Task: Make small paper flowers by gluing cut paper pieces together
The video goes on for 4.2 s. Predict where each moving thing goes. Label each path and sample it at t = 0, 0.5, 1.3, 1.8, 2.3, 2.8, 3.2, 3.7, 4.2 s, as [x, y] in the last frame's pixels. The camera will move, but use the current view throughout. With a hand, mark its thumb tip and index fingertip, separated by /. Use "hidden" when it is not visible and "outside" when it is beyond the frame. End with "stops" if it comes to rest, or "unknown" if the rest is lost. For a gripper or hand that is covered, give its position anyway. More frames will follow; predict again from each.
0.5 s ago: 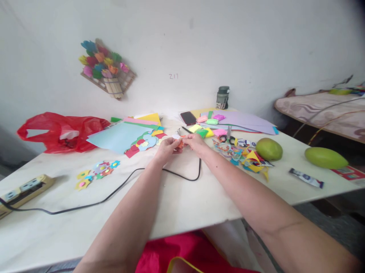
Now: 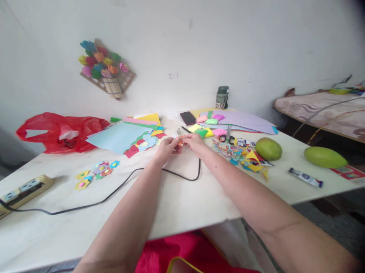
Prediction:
right hand: [180, 139]/[182, 141] [179, 135]/[182, 140] [179, 139]/[180, 142] [179, 137]/[180, 140] [183, 135]/[180, 131] [181, 138]/[178, 131] [186, 129]/[187, 135] [182, 136]/[184, 139] [180, 137]/[182, 139]

